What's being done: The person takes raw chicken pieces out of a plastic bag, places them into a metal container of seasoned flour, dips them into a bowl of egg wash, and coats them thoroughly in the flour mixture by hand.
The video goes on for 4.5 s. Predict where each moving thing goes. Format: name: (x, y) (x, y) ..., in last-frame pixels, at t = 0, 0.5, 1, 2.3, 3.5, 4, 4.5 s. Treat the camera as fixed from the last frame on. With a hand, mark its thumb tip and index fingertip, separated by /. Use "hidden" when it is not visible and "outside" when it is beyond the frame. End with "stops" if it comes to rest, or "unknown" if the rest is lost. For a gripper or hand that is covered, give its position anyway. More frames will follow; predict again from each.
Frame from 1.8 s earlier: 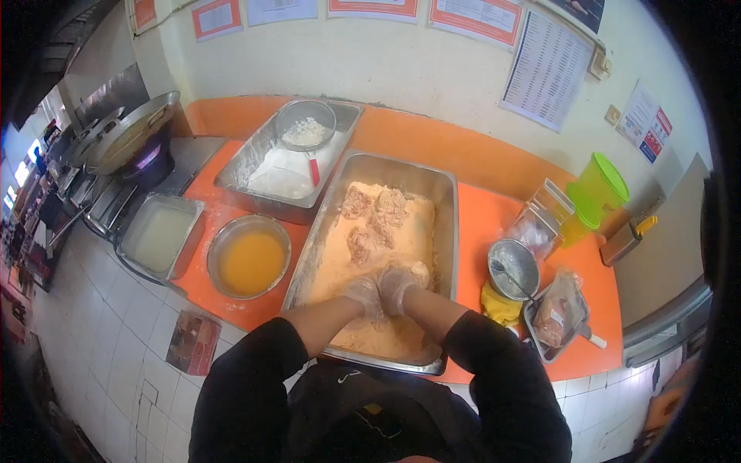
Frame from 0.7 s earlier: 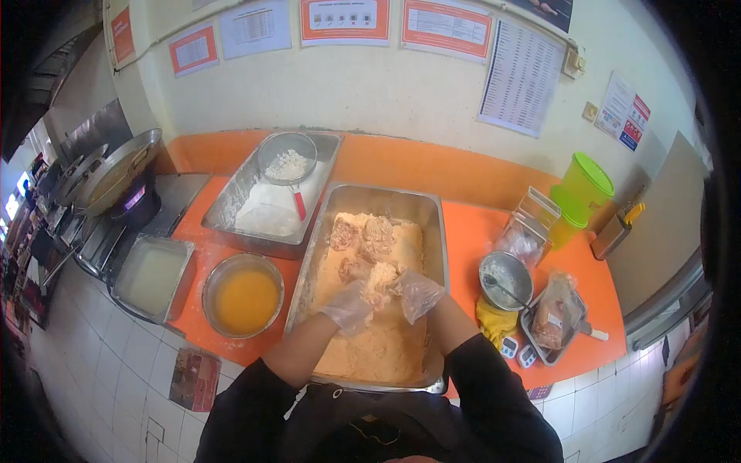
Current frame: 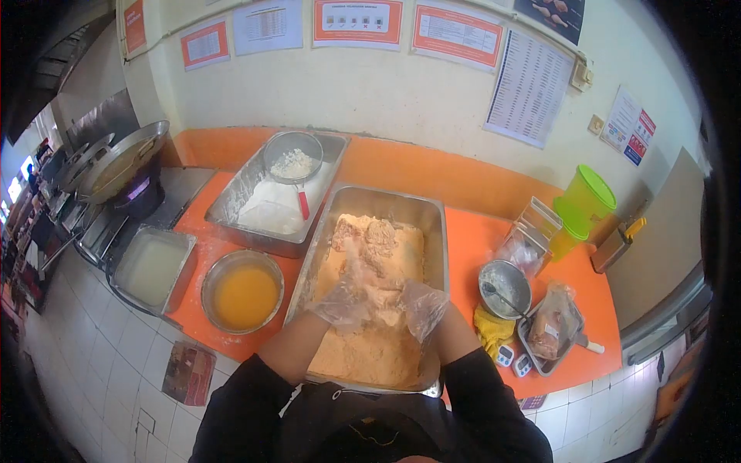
raw chicken piece: (389, 301) (393, 284) (379, 294) hidden (367, 283) stops
left hand: (383, 287)/(385, 274) (377, 287)/(383, 274) (382, 295)/(383, 297) (359, 286)/(354, 271) (351, 292)/(355, 281) (359, 290)/(359, 275) (358, 301)/(358, 293)
right hand: (394, 276)/(378, 276) (388, 283)/(382, 278) (378, 287)/(372, 280) (347, 304)/(340, 291) (371, 283)/(363, 277) (367, 287)/(364, 282) (378, 299)/(383, 290)

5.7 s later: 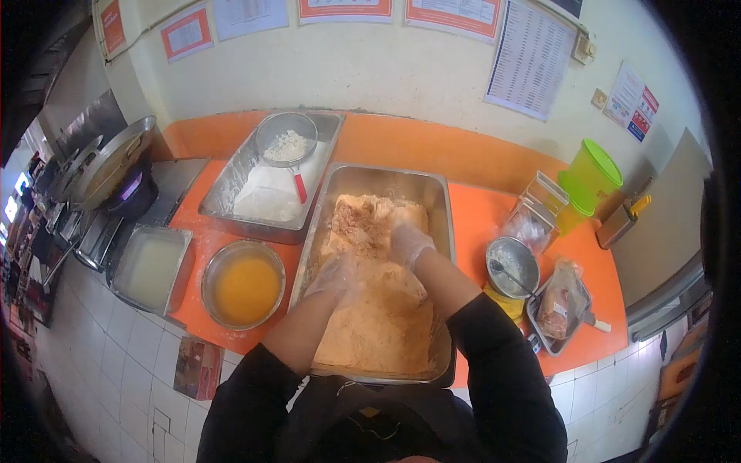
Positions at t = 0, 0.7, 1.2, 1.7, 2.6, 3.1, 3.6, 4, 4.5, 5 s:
raw chicken piece: (405, 284) (392, 281) (409, 270) (409, 270) (409, 270) (383, 272) (379, 272) (376, 271) (410, 268) hidden
left hand: (357, 280)/(348, 256) (363, 305)/(375, 287) (347, 253)/(342, 247) (339, 252)/(331, 240) (338, 253)/(332, 250) (353, 277)/(355, 274) (356, 285)/(345, 282) (364, 282)/(359, 282) (373, 329)/(375, 322) (359, 310)/(353, 308)
right hand: (385, 249)/(389, 236) (391, 277)/(383, 271) (372, 327)/(371, 314) (336, 311)/(336, 305) (359, 300)/(354, 296) (386, 266)/(378, 267) (378, 286)/(384, 279) (380, 273)/(375, 268) (395, 321)/(384, 314) (385, 308)/(381, 297)

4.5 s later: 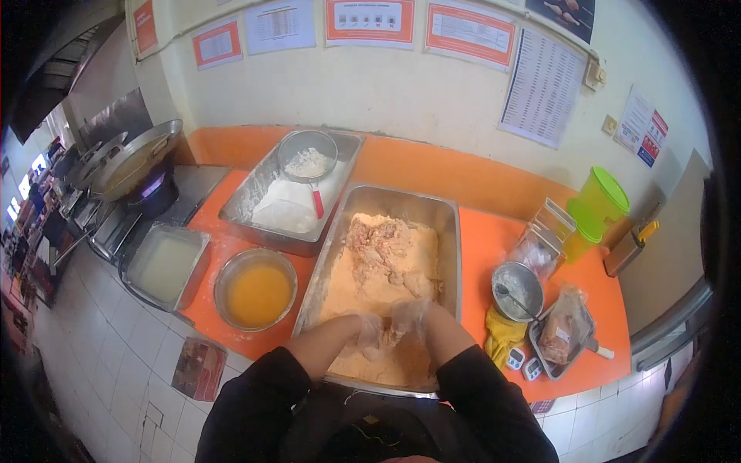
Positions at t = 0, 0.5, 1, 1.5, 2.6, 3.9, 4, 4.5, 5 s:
left hand: (378, 342)/(380, 336) (366, 321)/(359, 319) (374, 316)/(375, 312) (373, 312)/(376, 305) (374, 302)/(372, 306) (386, 329)/(382, 328) (377, 331)/(377, 324) (373, 287)/(368, 276) (359, 273)/(358, 281)
right hand: (399, 334)/(389, 328) (391, 323)/(388, 312) (373, 327)/(378, 314) (403, 281)/(395, 279) (364, 299)/(373, 286) (382, 299)/(393, 292) (382, 298)/(388, 293) (395, 236)/(388, 213) (408, 299)/(404, 293)

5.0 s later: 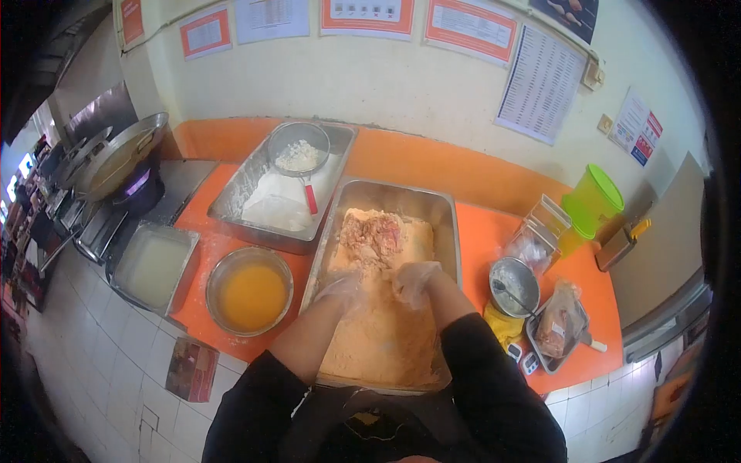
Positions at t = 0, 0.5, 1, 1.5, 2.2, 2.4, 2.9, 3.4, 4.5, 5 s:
raw chicken piece: hidden hidden hidden (372, 281) hidden hidden hidden hidden (383, 303) (396, 304)
left hand: (357, 272)/(355, 280) (355, 282)/(352, 279) (355, 263)/(353, 256) (351, 275)/(351, 279) (353, 325)/(356, 321) (359, 317)/(365, 309) (361, 324)/(354, 322) (362, 322)/(358, 319) (370, 275)/(367, 257) (382, 292)/(371, 271)
right hand: (409, 298)/(405, 293) (381, 315)/(371, 309) (354, 320)/(351, 310) (379, 289)/(373, 285) (368, 332)/(371, 326) (365, 323)/(371, 316) (374, 322)/(376, 317) (365, 328)/(367, 322) (395, 300)/(400, 289) (369, 335)/(367, 332)

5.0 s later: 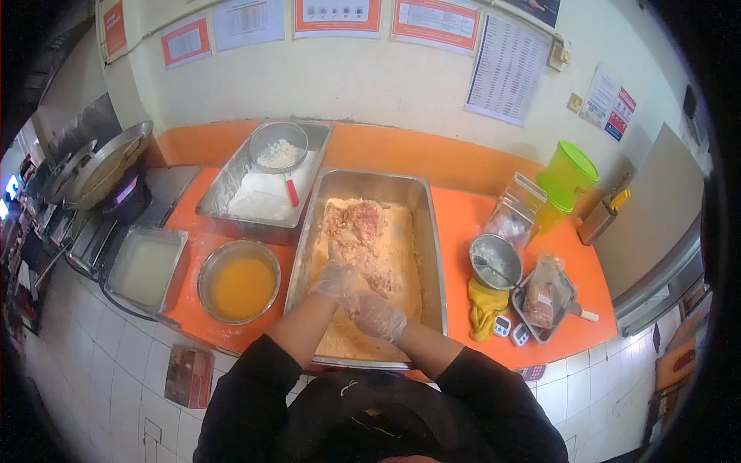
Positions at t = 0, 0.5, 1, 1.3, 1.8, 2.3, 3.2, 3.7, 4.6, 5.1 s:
raw chicken piece: (380, 281) (375, 268) (282, 250) (250, 255) (233, 287) (233, 292) (394, 313) (422, 262) (403, 301) (396, 309)
raw chicken piece: (351, 255) (240, 270) hidden hidden hidden hidden hidden hidden hidden hidden
raw chicken piece: hidden hidden hidden hidden hidden hidden (338, 224) (338, 224) (346, 210) (241, 254)
left hand: (364, 270)/(353, 252) (258, 290)/(243, 264) (215, 439)/(219, 436) (186, 422)/(190, 417) (182, 389)/(182, 386) (178, 399)/(183, 397) (323, 271)/(321, 266) (366, 336)/(361, 331) (354, 220)/(350, 221) (237, 253)/(240, 248)
right hand: (356, 311)/(353, 309) (380, 276)/(382, 272) (292, 235)/(295, 234) (253, 241)/(254, 237) (244, 294)/(242, 286) (247, 287)/(246, 284) (402, 331)/(412, 325) (429, 263)/(444, 266) (403, 296)/(412, 302) (395, 300)/(410, 304)

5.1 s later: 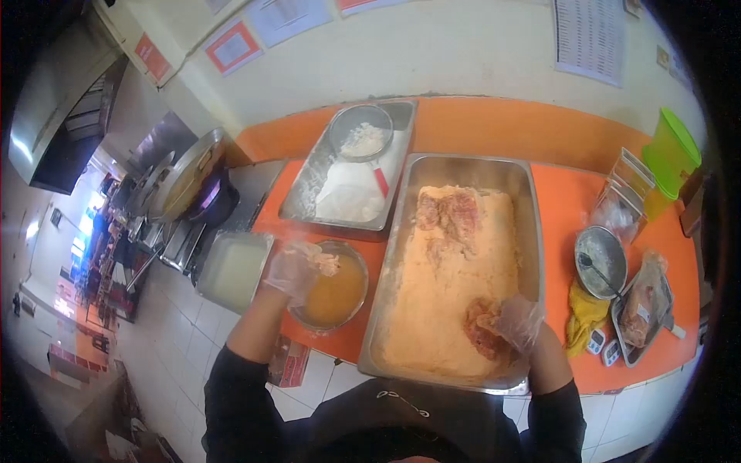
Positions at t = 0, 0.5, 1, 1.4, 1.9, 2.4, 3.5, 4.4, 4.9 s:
raw chicken piece: (323, 263) (315, 285) (314, 275) (415, 309) (453, 311) stops
raw chicken piece: (430, 212) (430, 212) (430, 212) (430, 212) (429, 212) (441, 231) (307, 290) (311, 278) (427, 339)
raw chicken piece: (461, 216) (461, 216) (461, 216) (461, 216) (457, 212) (465, 220) (351, 278) (339, 267) (460, 328)
left hand: (317, 264)/(321, 257) (327, 298)/(326, 291) (311, 285)/(313, 275) (395, 289)/(395, 284) (442, 231)/(439, 226) (431, 233)/(426, 229) (301, 288)/(302, 285) (305, 262)/(300, 254) (408, 258)/(407, 257)
right hand: (483, 323)/(500, 324) (478, 327)/(500, 325) (490, 321)/(507, 319) (501, 251)/(505, 251) (475, 230)/(475, 227) (489, 220)/(485, 211) (351, 278)/(354, 272) (332, 259)/(341, 249) (482, 249)/(487, 238)

